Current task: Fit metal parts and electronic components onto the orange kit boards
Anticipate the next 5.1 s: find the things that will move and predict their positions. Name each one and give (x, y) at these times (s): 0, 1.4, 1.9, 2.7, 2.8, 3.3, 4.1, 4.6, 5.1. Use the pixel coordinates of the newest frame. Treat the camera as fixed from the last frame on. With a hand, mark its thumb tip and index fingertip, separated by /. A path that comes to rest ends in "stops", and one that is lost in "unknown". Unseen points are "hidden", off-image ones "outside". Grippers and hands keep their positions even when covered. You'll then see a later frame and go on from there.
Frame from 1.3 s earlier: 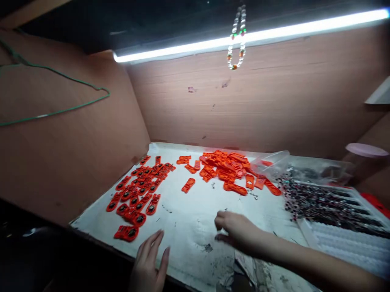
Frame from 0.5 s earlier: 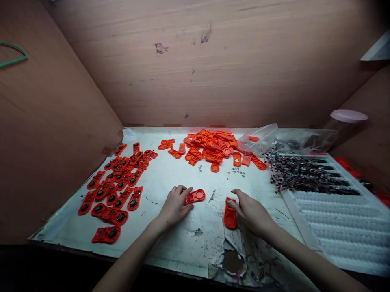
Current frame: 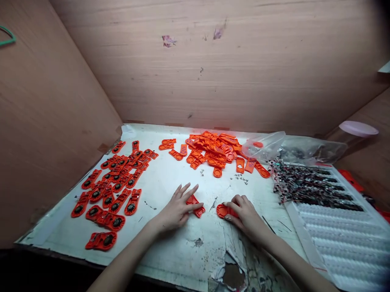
orange kit board: (196, 206) (189, 184) stops
orange kit board: (226, 212) (213, 184) stops
orange kit board: hidden (216, 168) (238, 178) (236, 190) stops
orange kit board: (218, 170) (218, 170) (218, 170) (200, 208) (190, 200) (192, 204) (191, 206) (187, 201) (187, 201)
orange kit board with a hole: (240, 165) (240, 165) (240, 165) (252, 172) (254, 173) (260, 198) stops
orange kit board: (250, 165) (250, 165) (250, 165) (250, 165) (250, 165) (250, 165) (217, 202) (216, 196) (217, 195)
orange kit board: (262, 170) (262, 170) (262, 170) (262, 170) (262, 170) (262, 170) (262, 170) (258, 166) (244, 208)
left hand: (193, 213)/(206, 205) (208, 193)/(211, 183) (227, 177)/(216, 172) (188, 208)/(192, 198) (182, 202)/(186, 192) (185, 205)/(190, 194) (191, 209)/(195, 198) (211, 206)/(217, 197) (205, 208)/(211, 199)
right hand: (226, 214)/(223, 207) (220, 172)/(222, 167) (238, 182)/(237, 178) unknown

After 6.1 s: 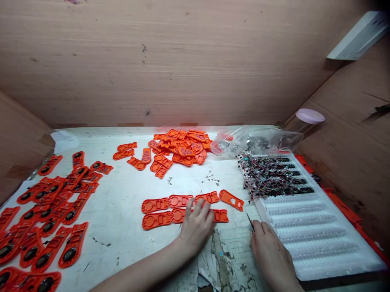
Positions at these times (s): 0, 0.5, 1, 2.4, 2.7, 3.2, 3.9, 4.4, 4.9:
orange kit board: hidden hidden hidden hidden hidden (193, 161) (234, 214) (230, 216) (230, 216)
left hand: (216, 219)/(214, 214) (201, 221)/(207, 210) (152, 231)/(155, 218) (208, 238)/(212, 211) (195, 193)/(194, 174) (189, 164)/(191, 163) (207, 227)/(212, 216) (183, 171)/(185, 165) (142, 226)/(145, 222)
right hand: (254, 232)/(248, 228) (243, 200)/(238, 192) unknown

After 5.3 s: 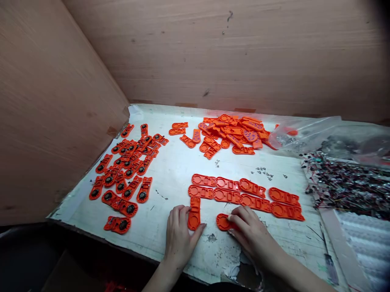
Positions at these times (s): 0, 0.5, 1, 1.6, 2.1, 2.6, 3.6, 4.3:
orange kit board: (194, 213) (198, 206) (198, 202) stops
orange kit board: (228, 222) (226, 210) (226, 207) stops
orange kit board: hidden hidden hidden (195, 228) (194, 220) (195, 215) stops
orange kit board: hidden hidden hidden hidden hidden hidden (257, 175) (225, 221)
left hand: (198, 226)/(192, 210) (200, 191)/(201, 176) (211, 154)/(208, 148) (201, 245)/(202, 223) (199, 230)/(191, 208) (192, 222)/(187, 204) (193, 234)/(197, 211) (206, 238)/(205, 207)
right hand: (231, 225)/(227, 222) (229, 189)/(225, 184) (218, 143)/(217, 136) (264, 224)/(256, 214) (251, 151)/(247, 149) (252, 157)/(251, 154) (265, 177)/(253, 170) (234, 225)/(228, 218)

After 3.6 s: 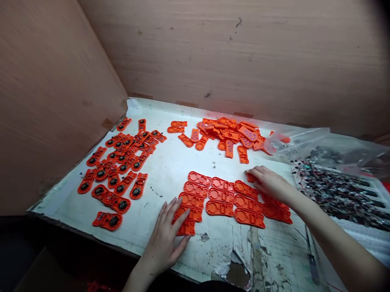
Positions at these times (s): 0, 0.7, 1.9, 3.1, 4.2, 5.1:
orange kit board: (251, 177) (219, 221) (222, 219) stops
orange kit board: (185, 228) (192, 229) (200, 226) stops
orange kit board: hidden hidden (226, 197) (228, 259) (216, 235) (216, 235)
orange kit board: hidden hidden (247, 196) (254, 251) (254, 243) (254, 243)
left hand: (187, 232)/(192, 209) (199, 236)/(200, 206) (226, 200)/(219, 213) (225, 261)/(229, 249) (243, 144)/(242, 140) (295, 237)/(297, 212)
right hand: (258, 180)/(248, 173) (227, 224)/(222, 218) (255, 208)/(255, 197) (267, 263)/(262, 253) (252, 142)/(251, 134) (316, 244)/(308, 233)

